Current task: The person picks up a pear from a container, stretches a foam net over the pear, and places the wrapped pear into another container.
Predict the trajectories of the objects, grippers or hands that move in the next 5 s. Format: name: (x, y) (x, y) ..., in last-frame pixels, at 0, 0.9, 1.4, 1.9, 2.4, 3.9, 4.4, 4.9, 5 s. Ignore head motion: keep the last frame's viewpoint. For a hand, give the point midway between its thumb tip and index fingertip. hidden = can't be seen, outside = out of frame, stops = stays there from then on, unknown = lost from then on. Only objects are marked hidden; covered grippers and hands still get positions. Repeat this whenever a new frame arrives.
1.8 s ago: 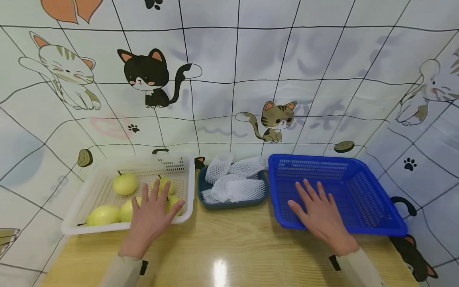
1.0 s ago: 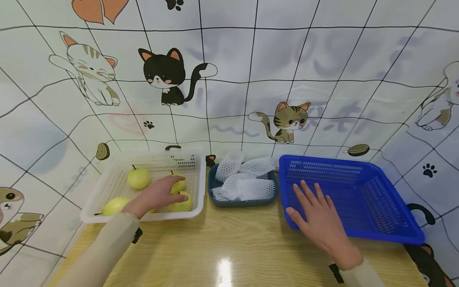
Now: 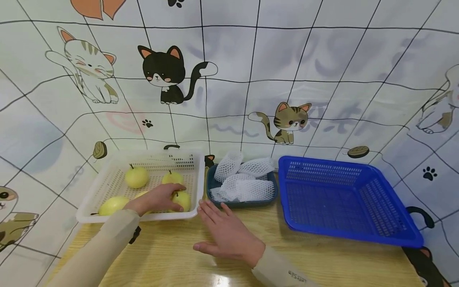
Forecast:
yellow-green pear: (181, 201) (181, 195) (175, 187) (190, 188) (217, 211) (238, 244) stops
left hand: (188, 199) (187, 195) (182, 186) (196, 187) (222, 210) (234, 223) (233, 216) stops
right hand: (199, 226) (197, 226) (222, 208) (245, 201) (257, 200) (247, 190) (249, 187) (259, 184) (261, 184)

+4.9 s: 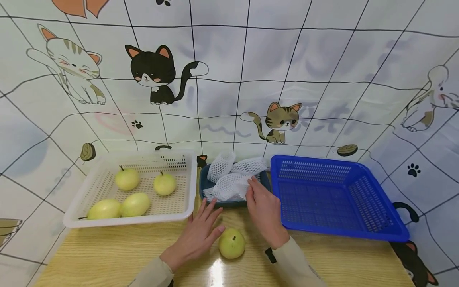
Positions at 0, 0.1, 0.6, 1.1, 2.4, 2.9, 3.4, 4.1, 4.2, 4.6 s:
white foam net sleeve: (245, 188) (246, 188) (249, 196) (251, 197) (253, 227) (246, 235) (240, 243) (239, 225) stops
left hand: (225, 217) (224, 218) (225, 209) (230, 194) (239, 214) (240, 216) (237, 216) (226, 205) (226, 205) (225, 209)
right hand: (251, 184) (254, 184) (265, 189) (273, 191) (257, 208) (244, 213) (250, 225) (256, 212) (256, 210) (251, 210)

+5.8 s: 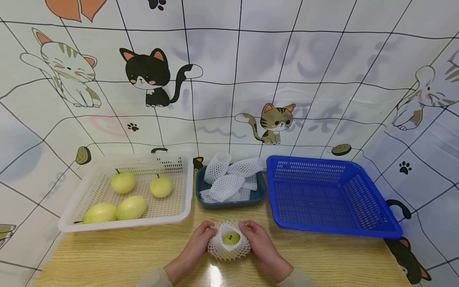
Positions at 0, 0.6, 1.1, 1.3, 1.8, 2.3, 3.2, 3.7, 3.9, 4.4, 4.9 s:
yellow-green pear: (229, 242) (230, 239) (231, 237) (232, 237) (232, 236) (233, 235) (233, 237) (233, 237) stops
white foam net sleeve: (229, 241) (230, 235) (231, 232) (232, 233) (232, 232) (232, 231) (232, 234) (232, 234) (232, 234) stops
left hand: (219, 230) (219, 224) (219, 222) (220, 223) (221, 223) (220, 229) (219, 228) (221, 226) (222, 226) (235, 230) (237, 234)
right hand: (241, 226) (244, 223) (246, 220) (247, 219) (247, 221) (248, 222) (247, 225) (245, 228) (246, 227) (239, 233) (239, 239)

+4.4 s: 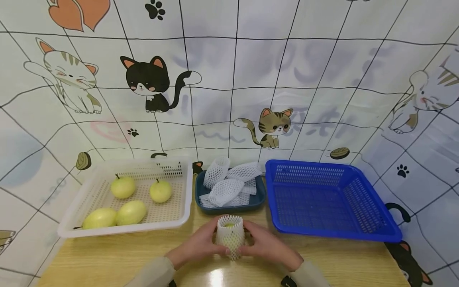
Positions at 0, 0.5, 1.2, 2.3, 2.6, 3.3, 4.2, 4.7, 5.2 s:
yellow-green pear: (230, 238) (232, 238) (225, 226) (225, 221) (226, 219) (233, 221) (235, 219) (237, 217) (239, 216)
white foam net sleeve: (230, 236) (232, 235) (224, 225) (227, 221) (226, 218) (234, 219) (236, 217) (237, 217) (239, 215)
left hand: (234, 235) (236, 238) (231, 227) (226, 217) (226, 217) (229, 219) (235, 226) (228, 228) (230, 232)
right hand: (238, 238) (238, 243) (240, 232) (239, 249) (241, 240) (238, 214) (241, 213) stops

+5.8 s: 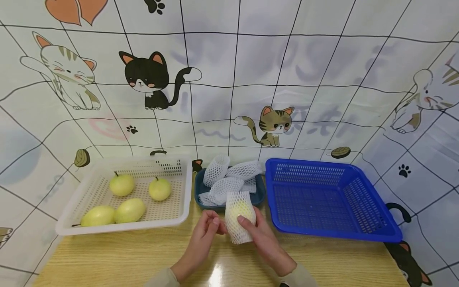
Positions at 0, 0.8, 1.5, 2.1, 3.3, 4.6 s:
yellow-green pear: (240, 217) (225, 222) (223, 221) (226, 219) (229, 218) (279, 208)
white foam net sleeve: (240, 217) (224, 220) (223, 220) (226, 220) (229, 218) (279, 207)
left hand: (223, 220) (220, 211) (222, 213) (224, 214) (224, 209) (262, 216)
right hand: (244, 211) (238, 219) (240, 229) (234, 245) (238, 210) (284, 200)

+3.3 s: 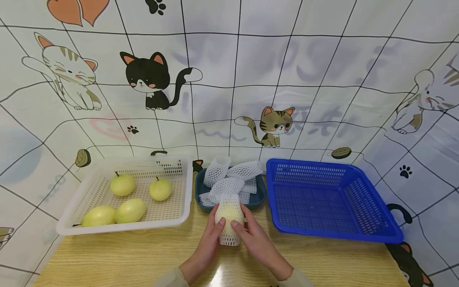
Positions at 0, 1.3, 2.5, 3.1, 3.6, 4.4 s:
yellow-green pear: (229, 218) (280, 208) (339, 173) (337, 179) (336, 184) (333, 191)
white foam net sleeve: (229, 218) (280, 207) (338, 173) (337, 180) (336, 185) (333, 193)
left hand: (224, 209) (263, 217) (278, 237) unknown
right hand: (239, 210) (285, 200) (344, 167) (341, 178) unknown

